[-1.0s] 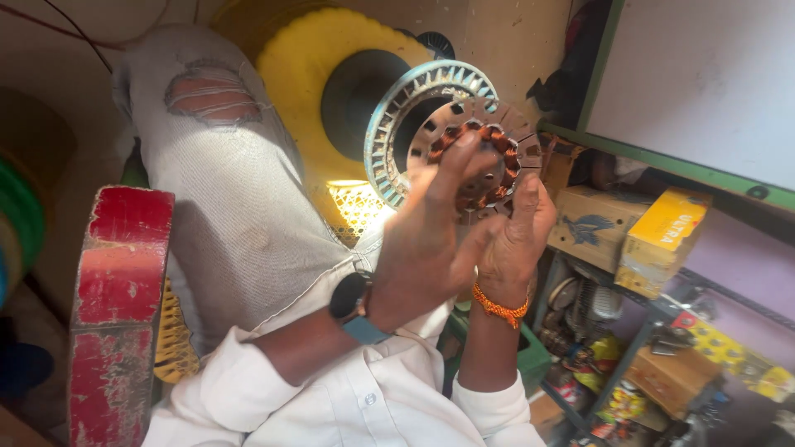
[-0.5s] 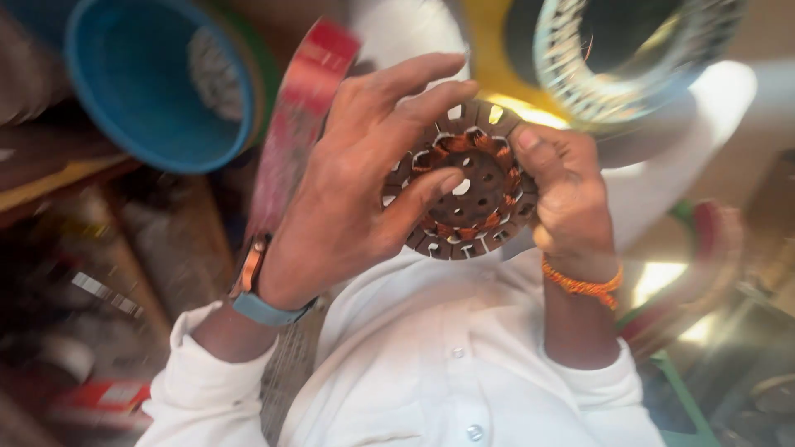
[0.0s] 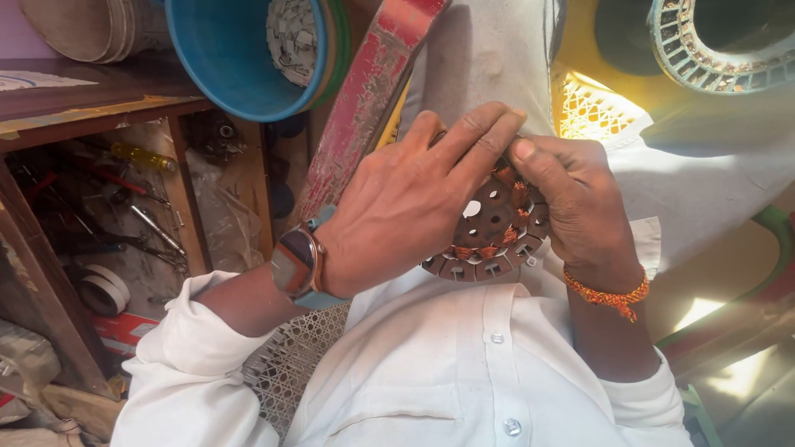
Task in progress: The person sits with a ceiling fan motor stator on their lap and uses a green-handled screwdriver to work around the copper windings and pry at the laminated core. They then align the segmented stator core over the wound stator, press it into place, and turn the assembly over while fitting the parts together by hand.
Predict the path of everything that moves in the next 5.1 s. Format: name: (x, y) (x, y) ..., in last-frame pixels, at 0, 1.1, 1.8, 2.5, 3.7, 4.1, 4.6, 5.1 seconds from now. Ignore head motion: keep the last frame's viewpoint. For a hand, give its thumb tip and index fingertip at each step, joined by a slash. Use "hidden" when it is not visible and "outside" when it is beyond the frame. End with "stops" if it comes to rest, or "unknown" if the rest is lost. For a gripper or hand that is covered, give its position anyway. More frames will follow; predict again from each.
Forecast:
round fan stator with copper windings: (482, 214) (480, 171) (500, 104) (498, 98) (507, 77) (615, 120) (759, 3) outside
left hand: (463, 189)/(510, 108) (449, 155)/(466, 96) (476, 70)/outside (478, 61)/outside outside (689, 57)/outside outside (514, 15)/outside
right hand: (524, 144)/(492, 164) (485, 143)/(496, 99) (510, 49)/(515, 7) (522, 44)/(517, 5) (667, 104)/(644, 80) (735, 116)/(691, 67) outside outside

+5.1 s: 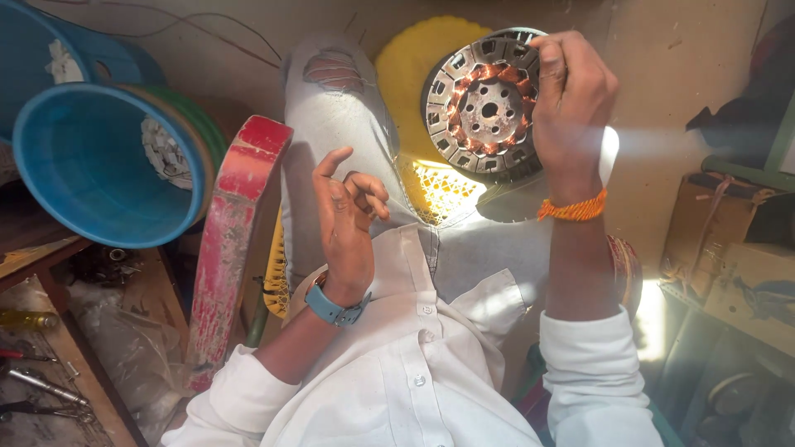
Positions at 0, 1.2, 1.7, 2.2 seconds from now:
left hand: (331, 183)/(348, 150) (311, 131)/(338, 109) (361, 121)/(366, 98) (461, 144)/(461, 150)
right hand: (552, 23)/(542, 36) (474, 119)/(480, 113) (498, 111)/(499, 103) (534, 120)/(517, 116)

